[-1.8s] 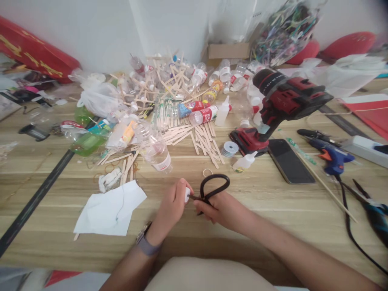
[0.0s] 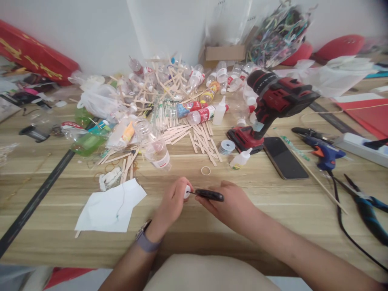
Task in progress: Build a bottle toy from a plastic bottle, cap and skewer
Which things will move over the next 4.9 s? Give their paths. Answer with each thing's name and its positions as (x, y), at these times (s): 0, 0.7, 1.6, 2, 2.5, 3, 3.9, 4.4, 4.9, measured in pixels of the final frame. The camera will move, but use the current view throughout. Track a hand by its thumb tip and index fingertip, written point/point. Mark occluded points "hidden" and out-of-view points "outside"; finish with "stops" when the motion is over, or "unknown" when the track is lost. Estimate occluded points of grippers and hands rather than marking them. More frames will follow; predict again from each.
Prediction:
black-handled scissors: (206, 194) (206, 195) (205, 197) (210, 211) (206, 197) (212, 213) (206, 207) (207, 211) (208, 214)
left hand: (184, 180)/(190, 193) (181, 179)/(190, 187) (183, 179)/(189, 191) (180, 183)/(188, 185) (184, 180)/(190, 190) (181, 187)/(187, 186) (182, 182)/(191, 194) (180, 185)/(191, 192) unknown
right hand: (199, 196)/(201, 200) (193, 196)/(199, 207) (197, 200)/(201, 208) (190, 195)/(197, 223) (195, 199)/(200, 210) (190, 196)/(198, 225) (188, 200)/(196, 224) (188, 200)/(195, 227) (190, 201)/(196, 231)

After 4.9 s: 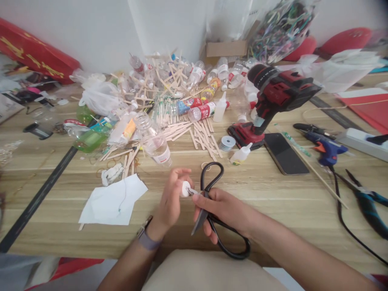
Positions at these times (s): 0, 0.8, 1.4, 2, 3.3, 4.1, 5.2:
black-handled scissors: (208, 207) (203, 207) (207, 198) (208, 197) (210, 212) (208, 197) (205, 197)
right hand: (190, 194)/(196, 223) (185, 192)/(191, 221) (191, 196)/(199, 214) (192, 194)/(201, 212) (190, 193)/(198, 221) (193, 197)/(204, 214) (206, 197)/(204, 199)

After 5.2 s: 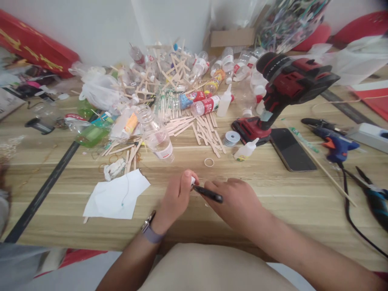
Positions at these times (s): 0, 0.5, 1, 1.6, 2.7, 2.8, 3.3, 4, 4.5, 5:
white bottle cap: (192, 183) (193, 183) (190, 179) (190, 180) (194, 177) (194, 177) (192, 174) (190, 177) (190, 179) (190, 181)
black-handled scissors: (208, 193) (213, 202) (217, 210) (218, 190) (222, 201) (224, 198) (213, 183) (205, 187) (204, 187) (207, 184)
left hand: (188, 172)/(197, 185) (188, 177)/(197, 186) (187, 178)/(194, 174) (182, 169)/(192, 174) (191, 173)/(195, 172) (191, 170)/(192, 174) (190, 165)/(190, 175) (189, 159)/(192, 176) (189, 162)/(190, 182) (191, 167)/(189, 180)
right hand: (210, 193)/(207, 195) (194, 194)/(204, 217) (197, 187)/(204, 210) (205, 187)/(211, 195) (205, 184)/(209, 210) (208, 183)/(210, 208) (205, 183)/(209, 185) (217, 180)/(213, 188) (217, 180)/(214, 188) (197, 186)/(203, 195)

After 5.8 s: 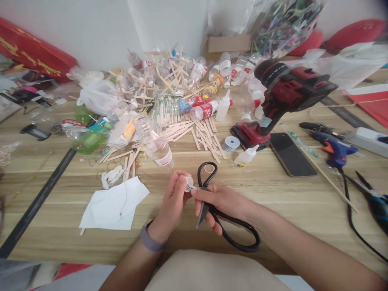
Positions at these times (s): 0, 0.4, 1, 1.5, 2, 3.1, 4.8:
white bottle cap: (189, 184) (191, 194) (190, 192) (189, 191) (190, 191) (191, 196) hidden
black-handled scissors: (210, 205) (209, 204) (205, 198) (210, 211) (212, 205) (206, 198) (210, 217)
left hand: (183, 175)/(188, 182) (188, 177)/(196, 195) (186, 182)/(194, 194) (182, 180)/(195, 191) (186, 181)/(199, 185) (193, 183)/(192, 195) unknown
right hand: (188, 190)/(198, 217) (191, 204)/(205, 223) (198, 201)/(205, 208) (189, 199)/(200, 226) (191, 200)/(202, 220) (198, 201)/(210, 206) (188, 204)/(199, 233)

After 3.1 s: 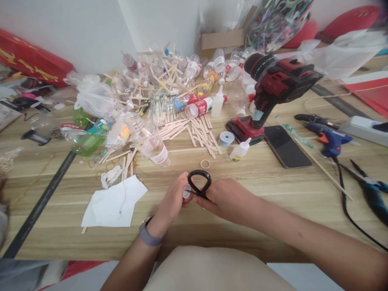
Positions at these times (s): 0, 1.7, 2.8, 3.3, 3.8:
black-handled scissors: (201, 192) (204, 210) (206, 192) (207, 201) (203, 209)
right hand: (194, 196)/(206, 200) (182, 198)/(194, 225) (194, 194)/(203, 204) (189, 198)/(202, 217) (180, 197)/(191, 224)

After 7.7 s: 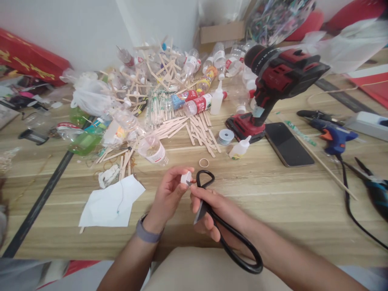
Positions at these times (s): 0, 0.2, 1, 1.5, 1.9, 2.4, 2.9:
white bottle cap: (186, 179) (189, 179) (190, 179) (190, 179) (193, 182) (189, 176) (183, 191)
black-handled scissors: (210, 210) (211, 209) (211, 209) (229, 205) (224, 196) (234, 184) (288, 179)
left hand: (185, 184)/(185, 174) (186, 183)/(187, 173) (191, 186)/(190, 174) (193, 186)/(189, 170) (192, 189)/(198, 171) (189, 185)/(190, 177) (182, 195)/(184, 198)
right hand: (188, 185)/(193, 209) (191, 183)/(195, 211) (191, 184)/(196, 216) (209, 179)/(217, 203) (204, 194)/(215, 209) (214, 178)/(227, 201) (276, 162)/(275, 186)

